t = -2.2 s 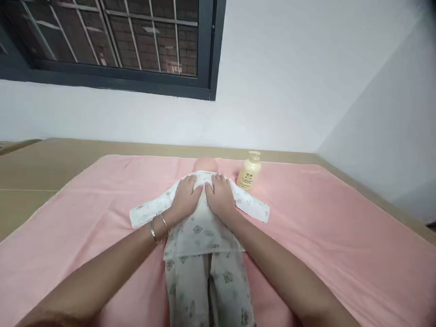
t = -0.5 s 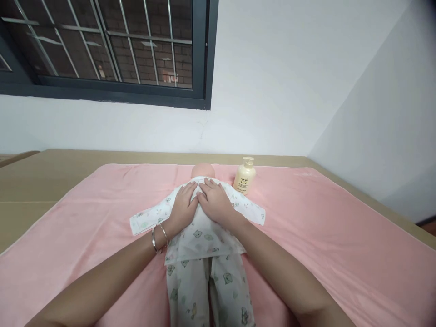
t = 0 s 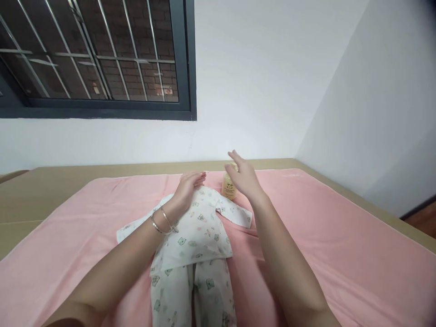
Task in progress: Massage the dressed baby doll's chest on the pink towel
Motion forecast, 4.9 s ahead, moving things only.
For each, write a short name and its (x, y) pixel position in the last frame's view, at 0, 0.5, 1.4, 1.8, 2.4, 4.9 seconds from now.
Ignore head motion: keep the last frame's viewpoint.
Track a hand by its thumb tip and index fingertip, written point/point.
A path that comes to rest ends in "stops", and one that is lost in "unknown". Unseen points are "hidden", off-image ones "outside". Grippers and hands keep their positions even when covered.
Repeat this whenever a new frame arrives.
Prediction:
left hand: (200, 174)/(205, 174) (203, 158)/(218, 159) (162, 175)/(181, 175) (140, 173)/(165, 167) (158, 186)/(184, 183) (133, 252)/(192, 236)
right hand: (226, 165)/(226, 153) (231, 172)/(227, 160) (226, 180)/(227, 166) (225, 181)/(226, 165) (187, 178)/(189, 165) unknown

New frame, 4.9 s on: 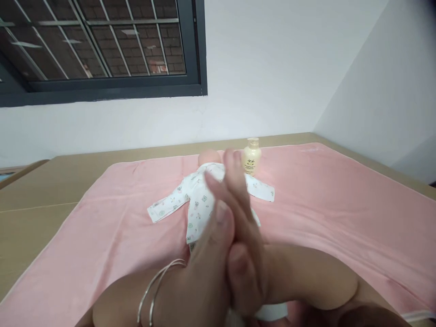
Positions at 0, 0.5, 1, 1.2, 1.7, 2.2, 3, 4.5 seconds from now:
baby doll in white patterned pajamas: (204, 211) (204, 211) (204, 211) (204, 211) (217, 214) stops
left hand: (192, 214)/(239, 201) (189, 161)/(210, 150) (193, 184)/(207, 156) (167, 153)/(222, 153) (179, 146)/(185, 149) (198, 171)/(203, 176) (197, 172)/(202, 177) (209, 175)/(209, 177)

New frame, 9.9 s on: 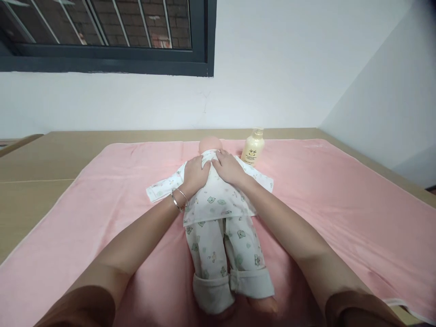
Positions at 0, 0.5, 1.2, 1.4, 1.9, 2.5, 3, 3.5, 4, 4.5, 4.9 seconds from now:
left hand: (208, 161)/(206, 158) (209, 165)/(209, 163) (209, 163)/(207, 160) (212, 167)/(206, 159) (210, 162)/(209, 165) stops
right hand: (213, 160)/(214, 154) (214, 160)/(217, 155) (214, 165)/(217, 162) (216, 163)/(217, 165) (217, 165)/(218, 169) (214, 163)/(216, 161) (215, 160)/(219, 155) (217, 159)/(221, 161) (216, 161)/(217, 158) stops

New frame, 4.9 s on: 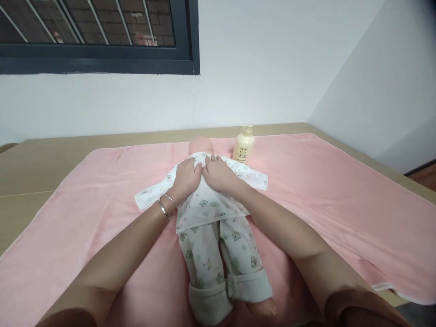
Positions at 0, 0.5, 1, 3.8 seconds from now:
left hand: (199, 163)/(198, 165) (200, 167)/(199, 168) (201, 166)/(198, 161) (224, 108)/(231, 114)
right hand: (204, 166)/(206, 160) (204, 163)/(206, 154) (206, 163)/(207, 158) (236, 121)/(239, 109)

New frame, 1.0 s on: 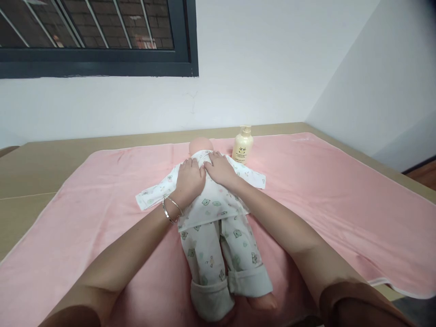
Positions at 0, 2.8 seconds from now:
left hand: (202, 166)/(199, 162) (223, 110)/(230, 114)
right hand: (207, 163)/(207, 158) (235, 121)/(238, 110)

